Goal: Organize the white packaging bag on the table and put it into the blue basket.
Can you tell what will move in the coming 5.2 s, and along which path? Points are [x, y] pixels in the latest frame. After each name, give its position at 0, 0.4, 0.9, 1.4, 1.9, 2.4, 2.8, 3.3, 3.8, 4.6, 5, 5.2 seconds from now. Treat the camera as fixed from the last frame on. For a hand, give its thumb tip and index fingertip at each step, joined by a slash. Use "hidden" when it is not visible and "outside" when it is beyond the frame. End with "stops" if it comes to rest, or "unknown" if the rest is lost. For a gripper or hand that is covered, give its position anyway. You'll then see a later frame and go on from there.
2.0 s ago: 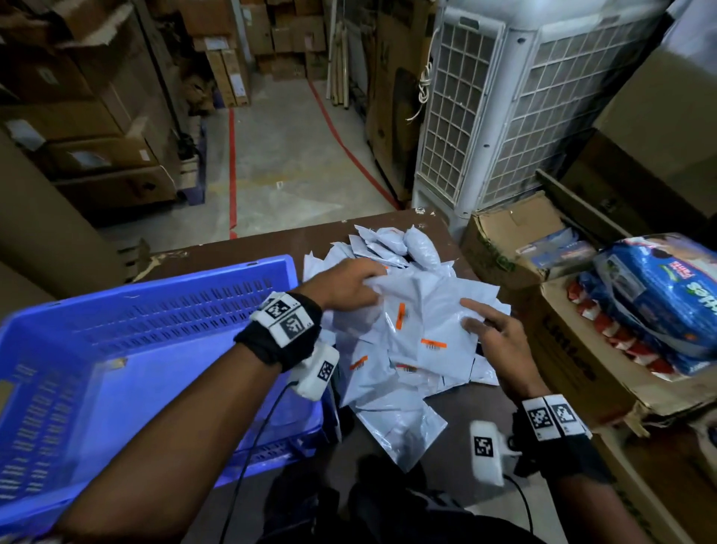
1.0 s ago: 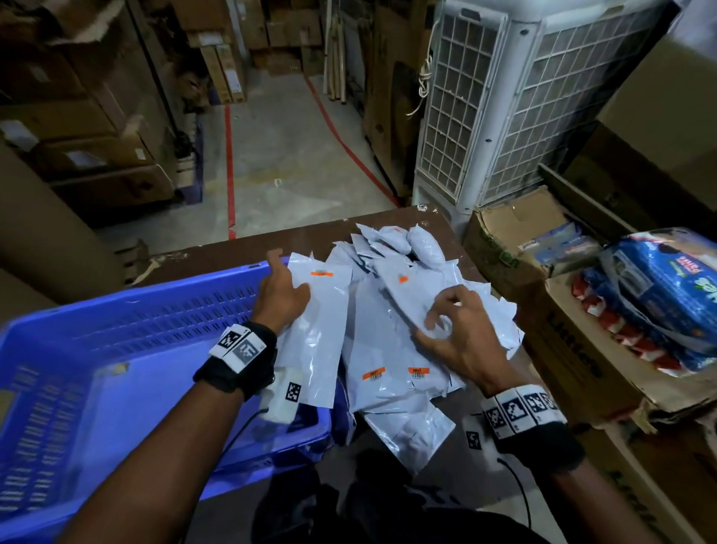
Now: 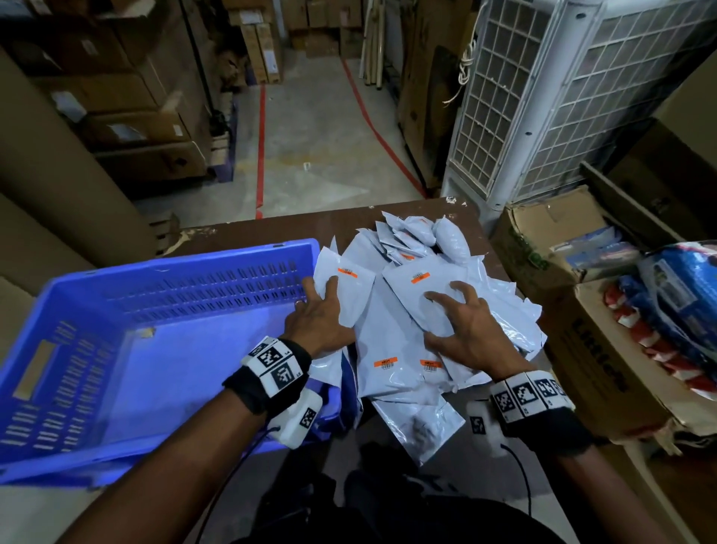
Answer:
white packaging bag with orange label: [336, 312] [282, 288] [141, 329] [124, 341] [143, 355] [154, 375] [155, 374] [143, 383] [141, 383] [137, 384] [140, 371] [140, 371]
white packaging bag with orange label: [439, 312] [411, 283] [248, 302] [177, 339] [192, 347] [202, 365] [200, 368] [196, 375] [193, 374] [190, 376] [192, 362] [192, 362]
left hand: [356, 332]/[333, 277] [299, 288]/[281, 236] [161, 325]/[156, 283] [137, 340]/[125, 313] [143, 332]/[121, 326] [182, 365]/[152, 348] [160, 389]/[178, 333] [136, 397]/[165, 346] [134, 392]/[162, 344] [140, 384]/[161, 336] [171, 337]/[177, 316] [191, 326]/[202, 307]
right hand: [424, 338]/[428, 295] [399, 296]/[406, 256] [236, 309]/[244, 268] [153, 339]/[180, 310] [167, 350]/[199, 318] [173, 373]/[211, 334] [193, 397]/[197, 332] [186, 409]/[195, 340] [183, 400]/[195, 334] [181, 394]/[195, 330] [194, 347]/[212, 322] [209, 329]/[230, 308]

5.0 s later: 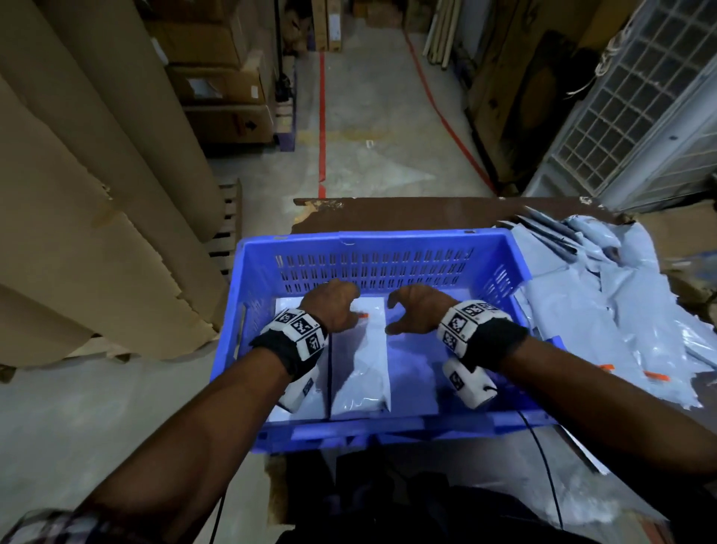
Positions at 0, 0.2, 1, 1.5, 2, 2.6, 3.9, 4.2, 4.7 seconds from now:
white packaging bag with orange label: [577, 320] [577, 320] [602, 335] [594, 340] [611, 331] [633, 271] [579, 280] stops
white packaging bag with orange label: [644, 328] [644, 328] [640, 337] [635, 341] [634, 342] [610, 330] [645, 312] [631, 315] [637, 319]
left hand: [359, 313]/[355, 292] [395, 307]/[396, 287] [595, 318]/[597, 294] [592, 333]/[622, 323] [622, 307]/[622, 312] [609, 249]/[614, 243] [614, 305]/[600, 259] [604, 305]/[582, 257] [605, 314]/[580, 256]
right hand: [386, 327]/[391, 303] [424, 313]/[431, 292] [627, 329]/[634, 312] [643, 322]/[633, 295] [660, 347]/[619, 294] [647, 341]/[641, 281] [637, 319]/[648, 278] [627, 328]/[633, 284] [631, 330]/[636, 286]

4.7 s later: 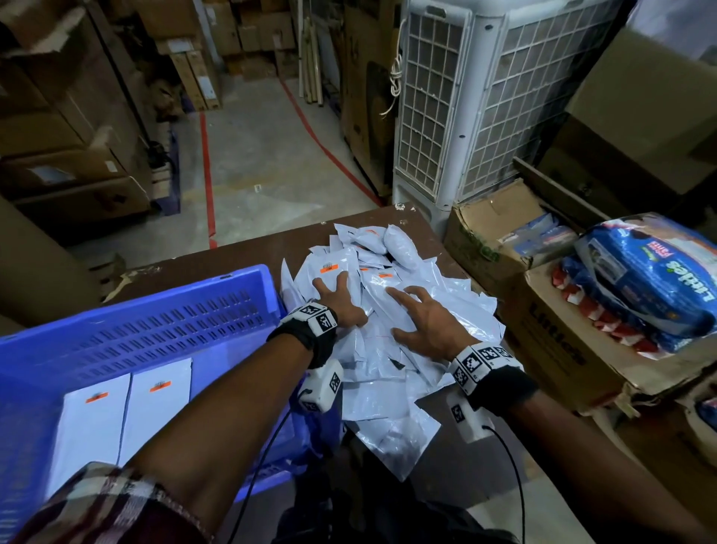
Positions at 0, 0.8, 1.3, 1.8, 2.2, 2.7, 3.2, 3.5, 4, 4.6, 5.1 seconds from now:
white packaging bag with orange label: [338, 297] [314, 283] [287, 297] [163, 282] [96, 347] [130, 380] [162, 387] [183, 393] [192, 403] [205, 405] [203, 411]
white packaging bag with orange label: [401, 316] [397, 310] [393, 328] [296, 291] [202, 349] [223, 376] [241, 364] [250, 371] [262, 388] [261, 389] [253, 387]
left hand: [364, 322]/[342, 271] [337, 298]/[330, 258] [305, 315]/[294, 250] [201, 285]/[170, 233] [137, 352]/[111, 306] [164, 386]/[138, 350] [186, 379]/[144, 347] [205, 395]/[172, 358] [231, 390]/[185, 360] [220, 416]/[218, 356] [206, 418]/[216, 358]
right hand: [391, 330]/[390, 287] [386, 325]/[391, 280] [378, 328]/[386, 291] [281, 284]/[289, 245] [189, 343]/[201, 293] [205, 373]/[222, 330] [222, 360]/[239, 321] [234, 363]/[250, 327] [244, 382]/[258, 338] [241, 406]/[255, 343] [238, 389]/[244, 339]

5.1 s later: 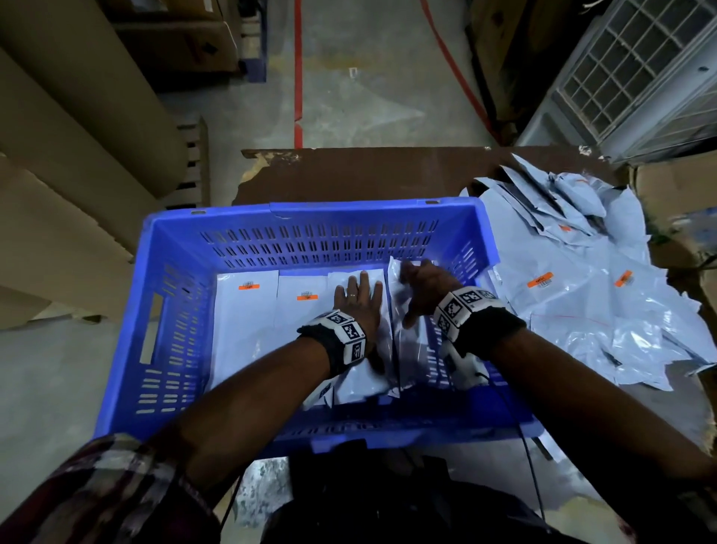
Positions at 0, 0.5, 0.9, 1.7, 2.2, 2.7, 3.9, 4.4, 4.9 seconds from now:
white packaging bag with orange label: [361, 334] [361, 334] [360, 332] [356, 365] stops
white packaging bag with orange label: [412, 325] [415, 328] [417, 328] [422, 348] stops
white packaging bag with orange label: hidden hidden hidden hidden [588, 196] [588, 196] [578, 190] [589, 194] [577, 245]
puffy white packaging bag with orange label: [625, 219] [625, 219] [625, 219] [625, 219] [625, 219] [625, 219] [627, 207] [681, 210] [676, 258]
left hand: [361, 341]/[374, 283] [362, 337]/[372, 285] [363, 335]/[373, 285] [395, 325]/[391, 280] [555, 318]/[542, 277] [578, 282]/[559, 236] [583, 223]/[592, 200] [598, 189]/[594, 192] [579, 258]/[583, 253]
right hand: [404, 325]/[406, 271] [407, 334]/[400, 279] [411, 335]/[399, 276] [453, 313]/[442, 266] [583, 324]/[581, 289] [615, 300]/[620, 282] [626, 219]/[619, 200] [690, 218]/[700, 209] [709, 280]/outside

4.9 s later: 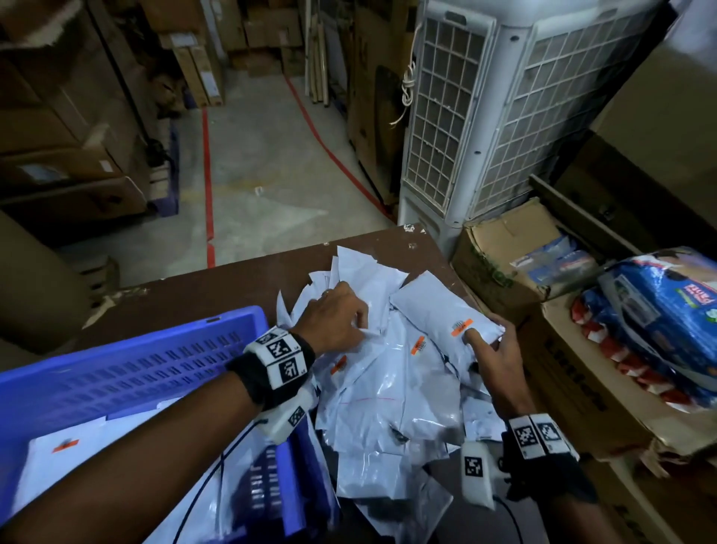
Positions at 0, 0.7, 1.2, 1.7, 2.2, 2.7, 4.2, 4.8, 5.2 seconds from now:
white packaging bag with orange label: [358, 325] [372, 342] [378, 346] [375, 299] [380, 353] [378, 359] [325, 342] [38, 422] [3, 462]
puffy white packaging bag with orange label: [445, 315] [426, 374] [426, 371] [438, 337] [447, 380] [467, 387] [410, 379] [92, 452] [90, 473]
left hand: [358, 337]/[359, 332] [357, 371]/[390, 333] [377, 359]/[373, 314] [401, 291]/[360, 287] [398, 349]/[394, 310] [394, 387]/[384, 338] [332, 357]/[331, 300] [26, 436]/[33, 367] [6, 500]/outside
right hand: [468, 330]/[485, 315] [462, 391]/[457, 374] [443, 399]/[404, 345] [435, 375]/[449, 308] [428, 384]/[456, 331] [439, 370]/[472, 337] [387, 379]/[431, 310] [87, 455]/[131, 351] [63, 484]/[120, 383]

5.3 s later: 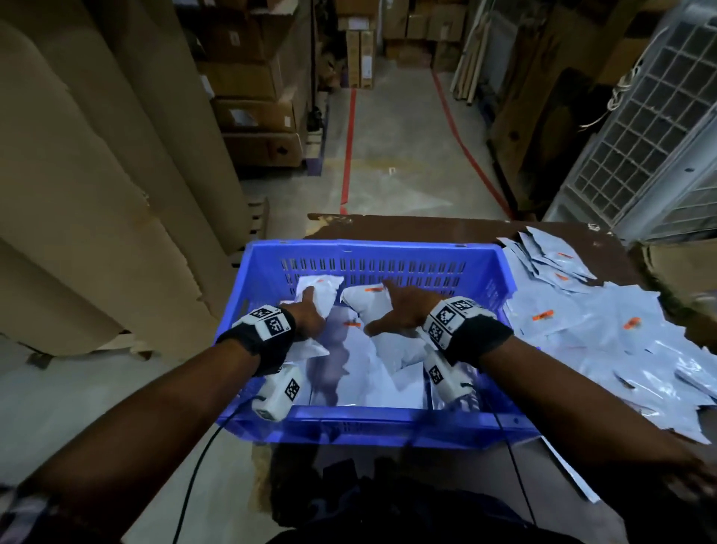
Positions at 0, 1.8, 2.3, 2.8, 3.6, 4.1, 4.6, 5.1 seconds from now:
white packaging bag with orange label: [311, 314] [289, 345] [290, 345] [286, 345] [287, 350] [293, 345] stops
puffy white packaging bag with orange label: [384, 325] [342, 352] stops
left hand: [314, 311]/[298, 290] [307, 362]/[306, 356] unknown
right hand: [365, 325]/[386, 274] [326, 311]/[318, 303] [302, 318]/[308, 310] [294, 311]/[297, 306] [342, 351]/[341, 302] [340, 363]/[338, 306] [433, 305]/[435, 280] [598, 325]/[599, 308]

